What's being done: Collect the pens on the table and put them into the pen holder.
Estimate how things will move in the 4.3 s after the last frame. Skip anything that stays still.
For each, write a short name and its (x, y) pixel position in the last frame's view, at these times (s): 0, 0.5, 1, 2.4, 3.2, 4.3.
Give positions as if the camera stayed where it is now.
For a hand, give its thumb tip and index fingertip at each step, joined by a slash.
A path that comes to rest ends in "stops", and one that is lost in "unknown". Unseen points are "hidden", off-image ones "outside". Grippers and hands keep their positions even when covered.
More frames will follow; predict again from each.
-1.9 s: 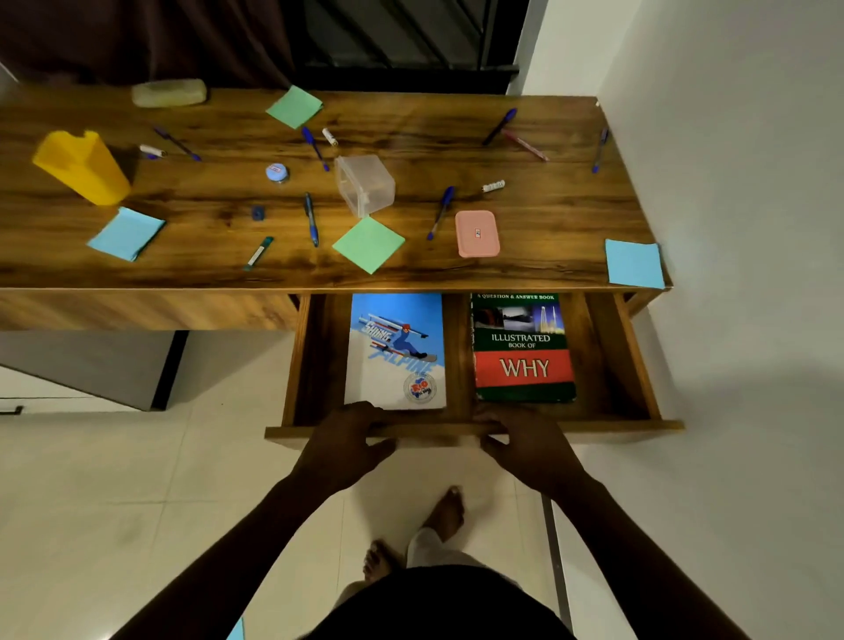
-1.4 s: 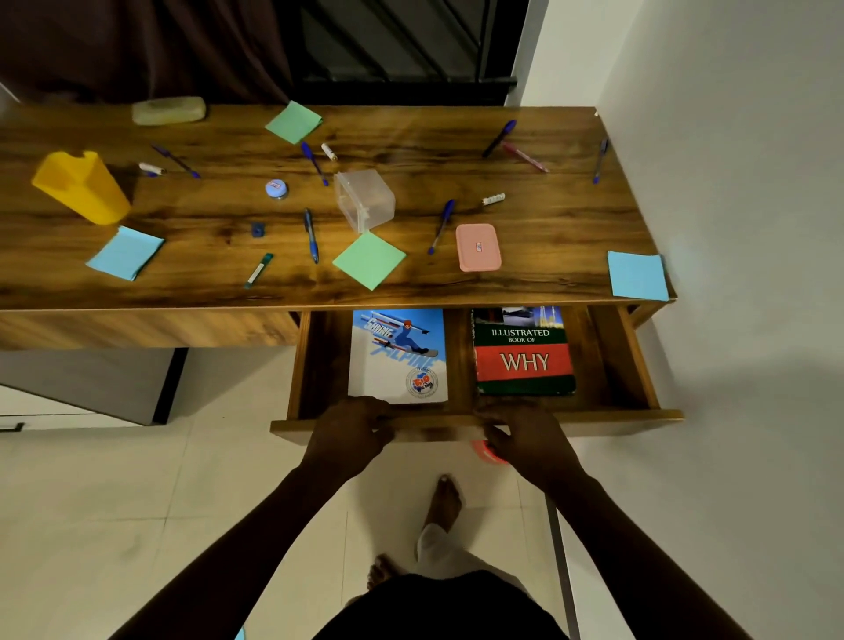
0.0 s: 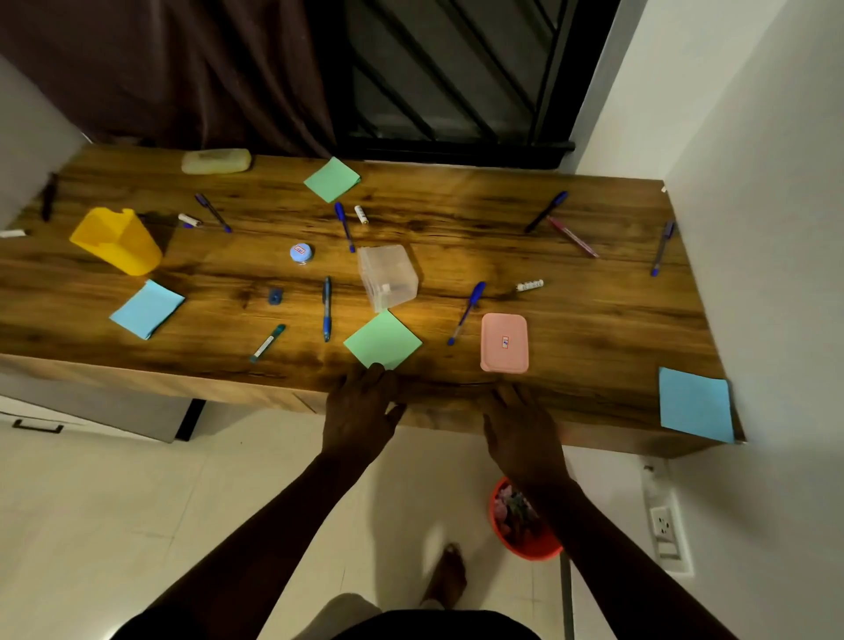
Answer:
wooden drawer: (455, 412) (488, 424) (488, 424) hidden hidden hidden
light blue click pen: (327, 309) (327, 309) (327, 309) (281, 269) (158, 175) (113, 221)
blue-capped ballpoint pen: (214, 212) (214, 212) (214, 212) (209, 203) (75, 155) (74, 216)
left hand: (402, 408)/(391, 386) (325, 398)/(316, 390) (218, 360)/(212, 345) (223, 211)/(215, 207) (89, 177)/(88, 175) (79, 223)/(74, 214)
right hand: (494, 419)/(486, 400) (378, 395)/(385, 386) (291, 329)/(300, 322) (268, 256)/(272, 250) (132, 161)/(147, 155) (86, 208)/(86, 195)

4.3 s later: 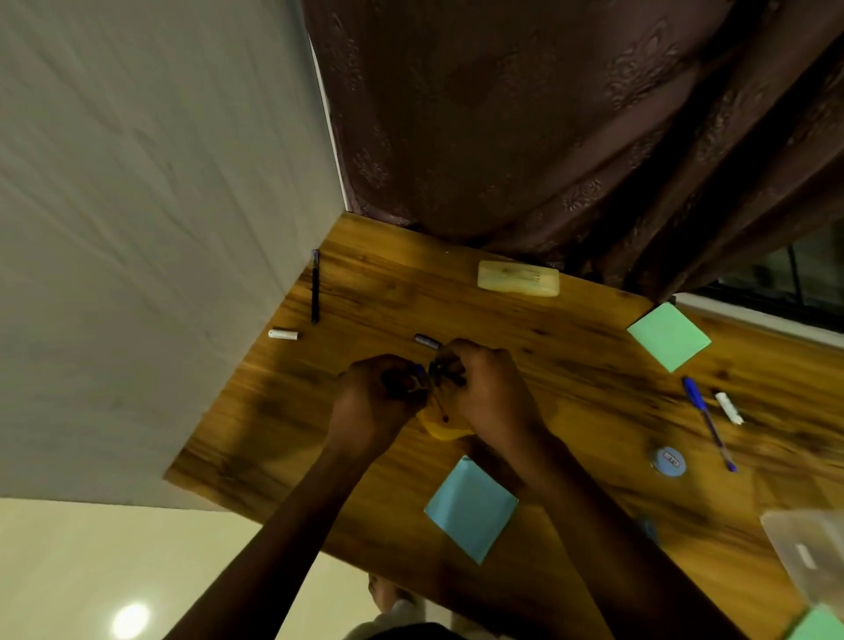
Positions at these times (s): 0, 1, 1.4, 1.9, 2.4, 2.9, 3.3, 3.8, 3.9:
light blue click pen: (437, 373) (453, 380) stops
dark pen with blue cap: (315, 286) (315, 281) (338, 277) (394, 324) (428, 379) (439, 391) hidden hidden hidden
clear pen with pale blue cap: (430, 343) (441, 344) (460, 304) (471, 321) (444, 389) hidden hidden hidden hidden
left hand: (425, 394)/(422, 380) (314, 268)/(305, 289) (337, 290)/(334, 298) (403, 347)/(404, 338) (437, 395)/(438, 398) (434, 390)/(427, 378) (562, 404)/(566, 400) (745, 432)/(726, 436) (762, 432)/(735, 437)
right hand: (437, 374)/(434, 353) (450, 346)/(446, 341) (454, 304)/(456, 295) (470, 322)/(474, 310) (444, 388)/(441, 381) (464, 387)/(463, 373) (587, 406)/(585, 393) outside outside

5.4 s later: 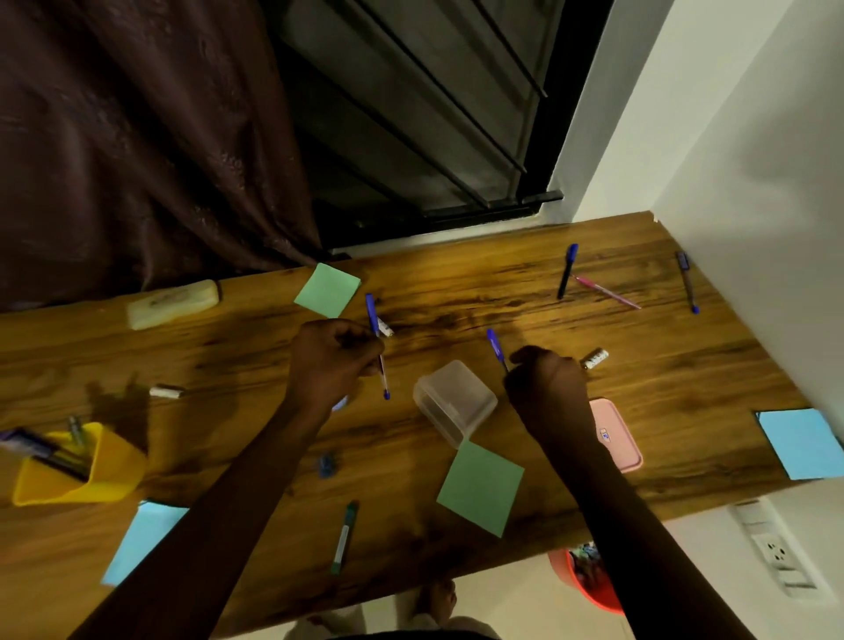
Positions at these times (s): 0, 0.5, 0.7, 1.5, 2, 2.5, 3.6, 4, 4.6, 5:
blue-capped ballpoint pen: (377, 346) (187, 369) (76, 414) (28, 464) hidden hidden hidden hidden hidden hidden
blue-capped ballpoint pen: (505, 364) (306, 339) (196, 372) (39, 459) hidden hidden hidden hidden hidden hidden
black pen with bright blue cap: (567, 271) (567, 271) (567, 271) (567, 271) (567, 271) (567, 271) (578, 262) (556, 255) (326, 285) outside
pink pen: (608, 293) (608, 293) (608, 293) (608, 293) (608, 293) (608, 293) (606, 290) (602, 274) (392, 273) (147, 370)
left hand: (378, 345)/(378, 338) (174, 378)/(174, 370) (69, 428)/(50, 420) outside (73, 436)/(64, 428) (373, 347)/(370, 343) (580, 284)/(570, 278) (555, 280)/(551, 279) (332, 321)/(335, 311) (38, 447)/(32, 438)
right hand: (519, 376)/(512, 370) (301, 354)/(295, 333) (189, 388)/(182, 364) (36, 466)/(26, 457) (115, 423)/(103, 410) (405, 342)/(401, 330) (626, 302)/(625, 287) (620, 287)/(613, 283) (416, 282)/(415, 271) (155, 361)/(156, 344)

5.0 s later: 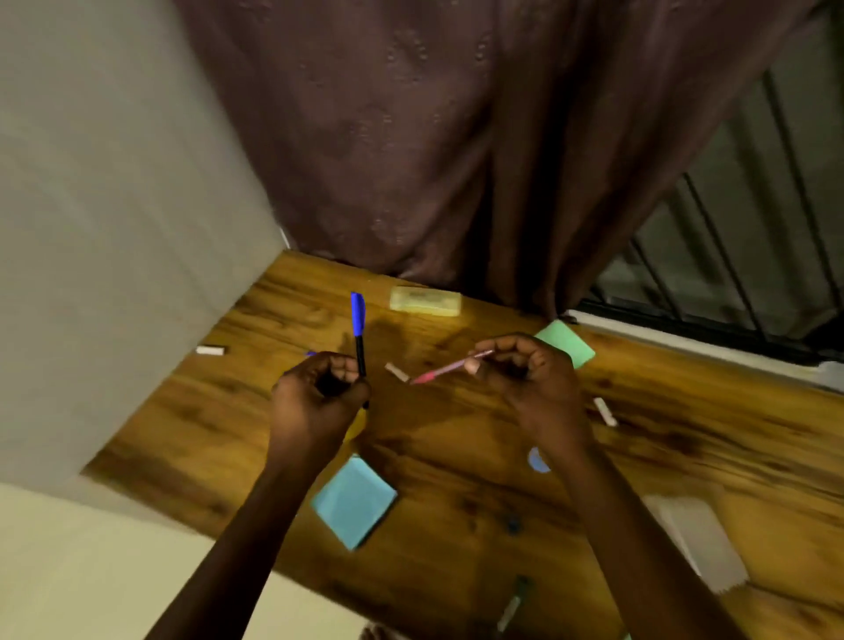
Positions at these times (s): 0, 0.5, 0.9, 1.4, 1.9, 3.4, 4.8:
black pen with bright blue cap: (360, 350) (297, 375) (321, 384) (316, 398) (310, 411) stops
pink pen: (452, 367) (343, 370) (325, 394) hidden hidden hidden hidden
blue-capped ballpoint pen: outside outside outside outside outside outside (416, 377)
left hand: (362, 388)/(360, 378) (295, 393)/(288, 393) (322, 404)/(307, 393) (332, 385)/(317, 361) (565, 397)/(572, 379) outside (416, 386)/(420, 375)
right hand: (470, 366)/(476, 352) (348, 363)/(353, 353) (320, 388)/(318, 373) (365, 380)/(365, 363) (611, 396)/(608, 386) outside (417, 403)/(411, 394)

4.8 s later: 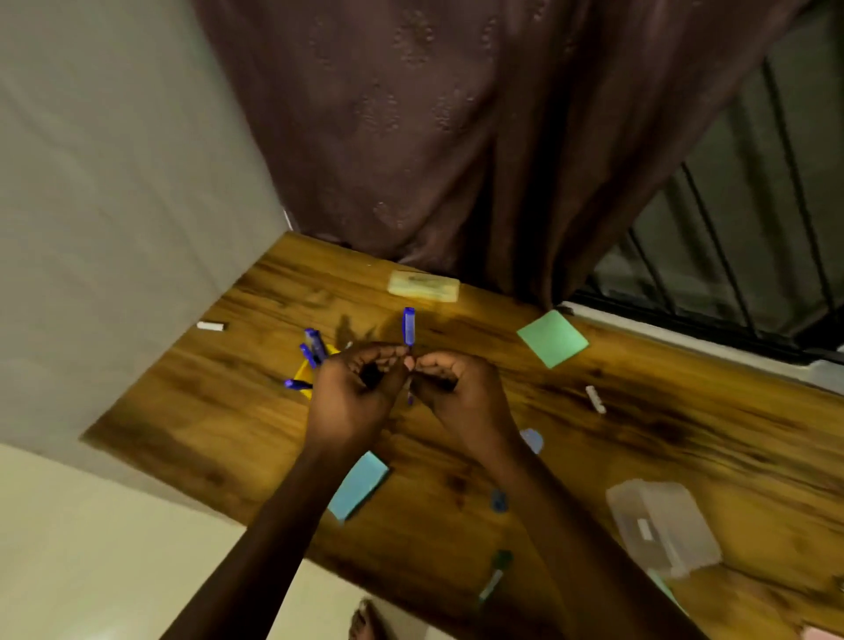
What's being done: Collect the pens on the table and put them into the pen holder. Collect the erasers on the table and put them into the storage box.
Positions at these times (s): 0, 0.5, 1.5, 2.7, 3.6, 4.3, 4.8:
yellow pen holder: (310, 373) (310, 373) (335, 376) (755, 386) outside outside outside
blue-capped ballpoint pen: (409, 354) (306, 350) hidden hidden hidden hidden hidden
left hand: (408, 361)/(412, 350) (278, 365)/(280, 351) (328, 399)/(322, 362) (752, 417)/(756, 380) outside outside outside
right hand: (408, 378)/(402, 368) (338, 364)/(342, 351) (338, 402)/(350, 375) (771, 426)/(771, 403) outside outside outside

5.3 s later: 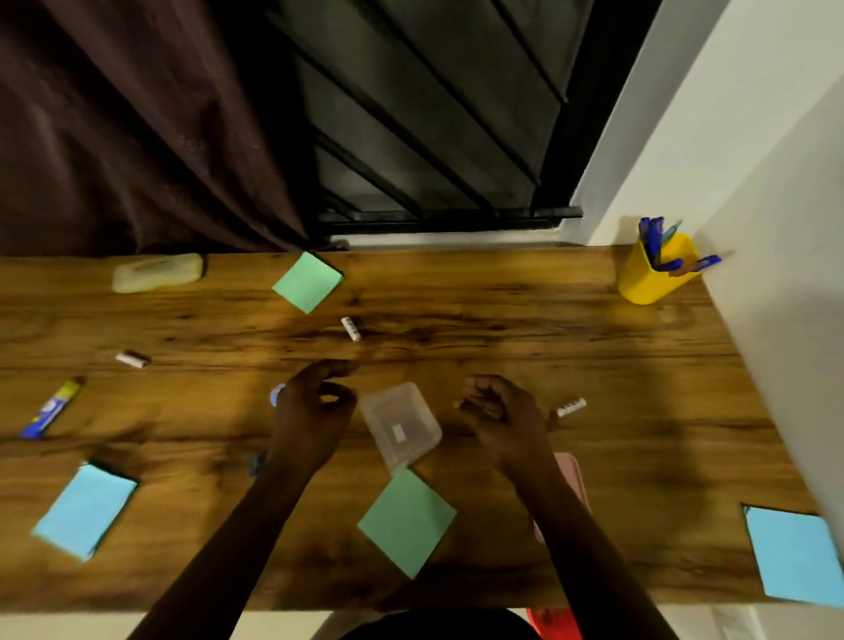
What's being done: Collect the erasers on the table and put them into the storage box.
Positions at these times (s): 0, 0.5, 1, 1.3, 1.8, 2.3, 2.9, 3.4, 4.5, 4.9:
clear plastic storage box: (401, 425) (405, 425) (383, 402) stops
small white eraser: (351, 329) (351, 329) (351, 329) (351, 329) (351, 329) (355, 338) (316, 372) (307, 410) (371, 397) hidden
small white eraser: (571, 408) (571, 408) (571, 408) (571, 408) (568, 409) (564, 411) (413, 391) hidden hidden hidden
left hand: (349, 392)/(353, 365) (362, 417)/(370, 393) (336, 389)/(342, 393) (340, 397)/(344, 408) (331, 339)/(344, 327) (350, 341)/(358, 333) (317, 364)/(321, 360) (308, 400)/(307, 390) (272, 401)/(268, 390) (157, 394)/(162, 380)
right hand: (456, 406)/(465, 381) (379, 481)/(406, 465) (413, 416)/(414, 407) (424, 402)/(421, 401) (547, 417)/(536, 386) (564, 412)/(557, 404) (412, 391)/(417, 375) (349, 407)/(363, 389) (362, 407)/(373, 390) (359, 400)/(363, 391)

